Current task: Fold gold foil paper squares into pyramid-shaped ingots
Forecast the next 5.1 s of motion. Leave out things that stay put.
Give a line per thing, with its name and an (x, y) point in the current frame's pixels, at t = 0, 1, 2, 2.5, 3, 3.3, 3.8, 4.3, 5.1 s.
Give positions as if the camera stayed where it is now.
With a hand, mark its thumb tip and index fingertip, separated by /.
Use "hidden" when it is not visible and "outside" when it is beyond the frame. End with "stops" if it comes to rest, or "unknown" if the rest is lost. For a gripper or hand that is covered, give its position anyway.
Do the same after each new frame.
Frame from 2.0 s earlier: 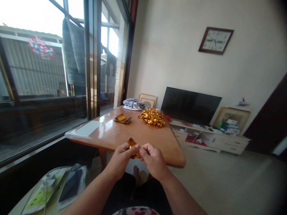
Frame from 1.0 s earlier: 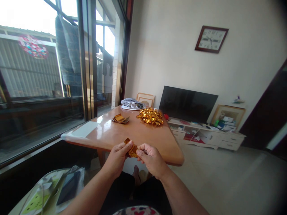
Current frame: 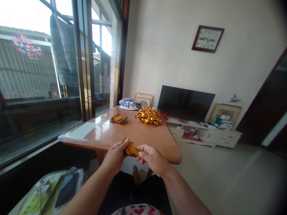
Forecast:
gold foil paper piece: (131, 149) (138, 149) (138, 147) (138, 146) (138, 146) (140, 147) (142, 149) (143, 151) (144, 157)
left hand: (130, 140)/(132, 144) (136, 149)/(136, 151) (136, 155)/(140, 154) (136, 153)/(140, 152) (138, 154)/(141, 153) (138, 155)/(143, 152) (139, 152)/(142, 150) (145, 152)/(145, 157) (148, 153)/(146, 159)
right hand: (139, 152)/(136, 152) (145, 149)/(143, 149) (147, 153)/(145, 150) (143, 153)/(143, 156) (145, 150)/(145, 156) (148, 150)/(147, 157) (151, 150)/(148, 150) (147, 151)/(145, 154) (146, 150)/(147, 156)

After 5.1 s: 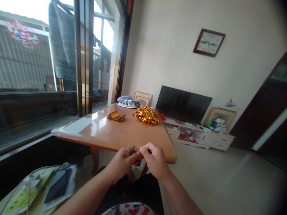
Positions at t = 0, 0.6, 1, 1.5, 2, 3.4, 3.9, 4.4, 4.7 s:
gold foil paper piece: (139, 155) (140, 160) (136, 156) (132, 158) (127, 148) (122, 148) (127, 152) (130, 149) (130, 150)
left hand: (144, 152)/(142, 158) (141, 151)/(138, 156) (135, 147)/(134, 151) (132, 145)/(131, 150) (127, 140)/(126, 146) (116, 140)/(117, 143) (129, 152)/(127, 154) (130, 151)/(125, 149) (131, 151)/(128, 153)
right hand: (142, 148)/(143, 155) (142, 147)/(142, 152) (137, 146)/(138, 155) (132, 153)/(136, 160) (133, 151)/(133, 158) (131, 147)/(130, 154) (130, 150)/(130, 154) (134, 149)/(132, 151) (134, 150)/(132, 151)

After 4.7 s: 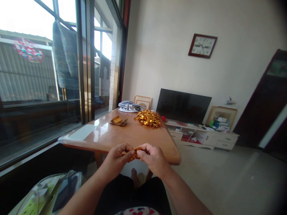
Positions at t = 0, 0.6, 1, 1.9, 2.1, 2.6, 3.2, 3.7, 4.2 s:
right hand: (139, 152)/(137, 153) (142, 149)/(144, 148) (139, 150)/(138, 150) (140, 151)/(139, 154) (141, 151)/(140, 155) (143, 147)/(141, 154) (143, 150)/(142, 153) (142, 150)/(140, 153) (140, 149)/(140, 152)

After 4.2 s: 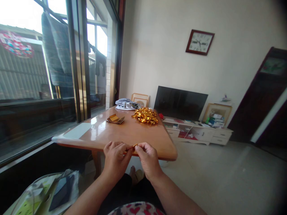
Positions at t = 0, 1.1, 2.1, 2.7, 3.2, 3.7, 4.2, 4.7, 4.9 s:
gold foil paper piece: (134, 149) (132, 154) (136, 152) (135, 152) (134, 153) (135, 157) (135, 152) (134, 151) (133, 149)
right hand: (137, 146)/(136, 149) (136, 148)/(136, 149) (142, 144)/(142, 148) (142, 146)/(144, 141) (139, 149)/(138, 154) (136, 151)/(136, 155) (138, 147)/(138, 151) (137, 149)/(136, 151) (136, 148)/(136, 152)

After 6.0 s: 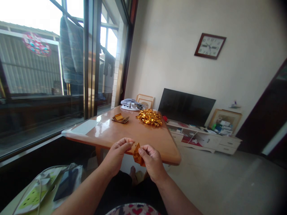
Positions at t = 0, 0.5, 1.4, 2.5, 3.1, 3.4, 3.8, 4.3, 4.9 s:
gold foil paper piece: (137, 155) (138, 155) (138, 149) (140, 161) (139, 161) (140, 161) (138, 162) (136, 153) (134, 150)
left hand: (133, 143)/(134, 144) (137, 148)/(136, 148) (139, 146)/(138, 150) (141, 154)/(141, 151) (140, 149)/(142, 151) (141, 153)/(141, 153) (139, 149)/(137, 155) (132, 140)/(134, 149) (136, 140)/(132, 149)
right hand: (141, 149)/(139, 153) (142, 149)/(141, 152) (140, 149)/(138, 153) (143, 155)/(141, 156) (141, 156)/(140, 156) (141, 155)/(141, 158) (139, 155)/(139, 157) (140, 151)/(140, 156) (139, 150)/(139, 155)

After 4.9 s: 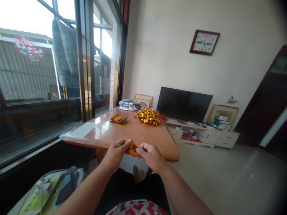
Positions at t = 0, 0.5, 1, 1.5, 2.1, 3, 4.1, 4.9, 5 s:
left hand: (133, 140)/(131, 149) (129, 139)/(128, 145) (124, 142)/(123, 144) (123, 142)/(123, 144) (124, 144)/(126, 144) (126, 148)/(127, 146) (130, 148)/(129, 145) (128, 150)/(129, 145) (129, 150)/(130, 145)
right hand: (137, 149)/(138, 155) (138, 148)/(138, 152) (139, 148)/(139, 152) (142, 144)/(140, 147) (139, 147)/(139, 147) (137, 151)/(138, 148) (139, 149)/(137, 145) stops

